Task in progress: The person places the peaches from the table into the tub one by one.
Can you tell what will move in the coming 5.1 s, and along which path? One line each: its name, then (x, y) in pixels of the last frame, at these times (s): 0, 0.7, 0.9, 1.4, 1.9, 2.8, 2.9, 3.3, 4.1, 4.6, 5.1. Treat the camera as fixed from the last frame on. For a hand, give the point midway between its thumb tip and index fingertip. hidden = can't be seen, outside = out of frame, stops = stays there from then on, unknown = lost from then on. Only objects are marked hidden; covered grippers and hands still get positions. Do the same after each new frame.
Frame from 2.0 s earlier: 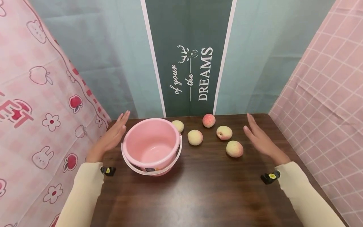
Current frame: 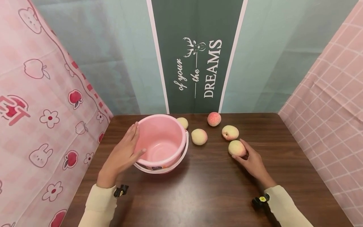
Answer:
yellow peach with red blush: (237, 149) (235, 145) (234, 142) (230, 134) (223, 130) (206, 122) (202, 123) (192, 124) (176, 129) (171, 134) (170, 137)
left hand: (145, 139) (146, 138) (146, 138) (147, 138) (147, 137) (150, 132) stops
right hand: (242, 149) (240, 144) (239, 141) (235, 134) (227, 130) (210, 121) (206, 121) (195, 122) (179, 127) (172, 131) (171, 133)

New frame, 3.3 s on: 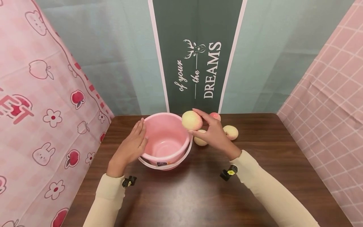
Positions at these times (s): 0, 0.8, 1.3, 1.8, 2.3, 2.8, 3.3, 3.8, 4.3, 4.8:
yellow peach with red blush: (192, 121) (177, 126) (173, 130) (172, 133) (172, 132) (174, 149) stops
right hand: (196, 121) (179, 126) (173, 130) (172, 132) (172, 132) (173, 131) (174, 132) (178, 132) (188, 130) (199, 130)

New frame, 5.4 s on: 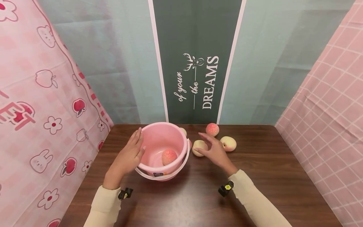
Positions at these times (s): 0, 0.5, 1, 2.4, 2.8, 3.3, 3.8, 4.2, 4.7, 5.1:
pale yellow peach: (200, 148) (200, 148) hidden (198, 146) (198, 143) (197, 139) (195, 136) (195, 133) (192, 131) (189, 130)

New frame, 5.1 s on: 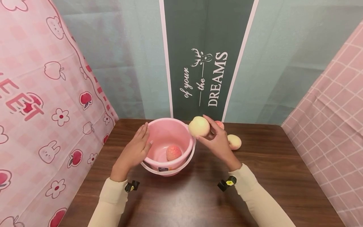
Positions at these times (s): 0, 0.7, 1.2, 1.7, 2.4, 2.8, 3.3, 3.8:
pale yellow peach: (199, 127) (193, 129) (188, 131) (184, 133) (179, 136) (177, 137) (176, 138) (174, 139)
right hand: (203, 127) (197, 130) (192, 132) (188, 133) (182, 137) (180, 138) (179, 139) (178, 141)

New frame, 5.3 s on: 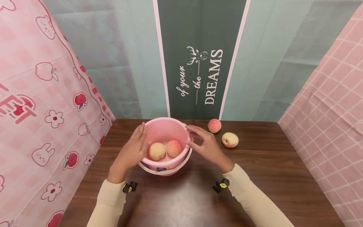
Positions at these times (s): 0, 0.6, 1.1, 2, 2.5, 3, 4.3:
right hand: (190, 136) (199, 137) (207, 139) (222, 139) (230, 139) (236, 138) (237, 141)

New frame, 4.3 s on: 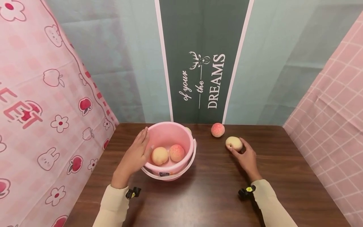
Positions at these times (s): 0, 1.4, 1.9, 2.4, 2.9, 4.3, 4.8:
yellow peach with dark stem dimple: (234, 144) (236, 144) (237, 140) (236, 135) (235, 133) (223, 127) (214, 129)
right hand: (241, 144) (242, 144) (242, 139) (243, 135) (241, 132) (230, 126) (220, 129)

